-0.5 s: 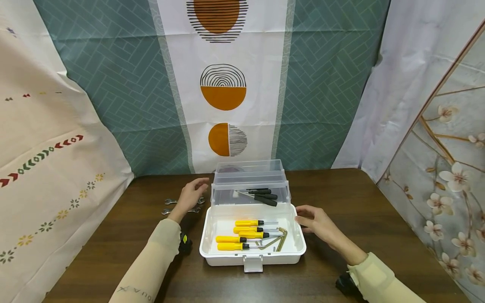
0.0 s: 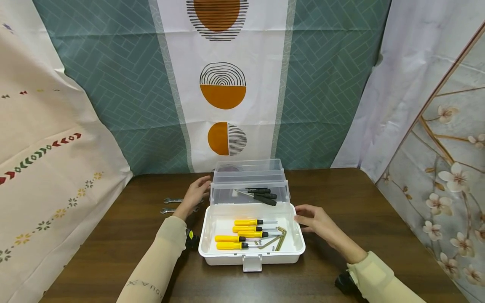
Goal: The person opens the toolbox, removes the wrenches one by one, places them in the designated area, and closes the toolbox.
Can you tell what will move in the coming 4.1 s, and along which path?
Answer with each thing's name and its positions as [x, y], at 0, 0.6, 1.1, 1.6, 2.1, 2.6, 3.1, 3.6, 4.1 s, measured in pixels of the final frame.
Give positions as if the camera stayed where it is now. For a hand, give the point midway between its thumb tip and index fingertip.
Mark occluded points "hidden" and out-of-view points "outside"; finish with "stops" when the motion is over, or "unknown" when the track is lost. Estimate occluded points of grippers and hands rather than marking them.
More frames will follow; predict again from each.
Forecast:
right hand: [291, 215] [298, 199] [293, 178] [288, 176] [283, 180] [282, 179] [282, 177] [283, 173] [286, 167]

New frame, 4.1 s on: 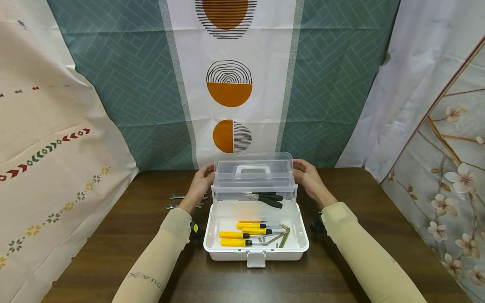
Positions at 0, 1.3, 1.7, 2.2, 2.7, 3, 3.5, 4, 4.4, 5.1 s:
left hand: [213, 169] [208, 167] [208, 168] [207, 169] [205, 166] [205, 151] [227, 154] [230, 161] [230, 163] [229, 169]

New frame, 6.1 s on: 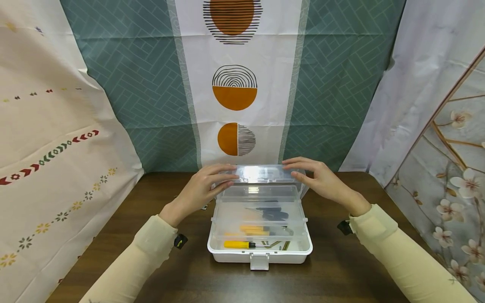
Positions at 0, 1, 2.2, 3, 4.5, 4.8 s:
white toolbox with clear hinged lid: [259, 216] [260, 219] [259, 224] [260, 227] stops
left hand: [232, 183] [235, 184] [234, 208] [233, 234] [237, 242] [237, 243]
right hand: [285, 173] [288, 181] [288, 208] [289, 238] [288, 245] [287, 244]

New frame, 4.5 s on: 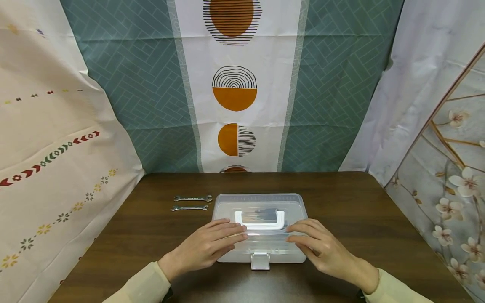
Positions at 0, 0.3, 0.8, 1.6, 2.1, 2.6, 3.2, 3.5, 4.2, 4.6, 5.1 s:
right hand: [288, 244] [287, 243] [271, 267] [251, 278] [250, 280] [249, 277] [254, 259] [255, 259] [255, 263] [256, 265] [252, 265]

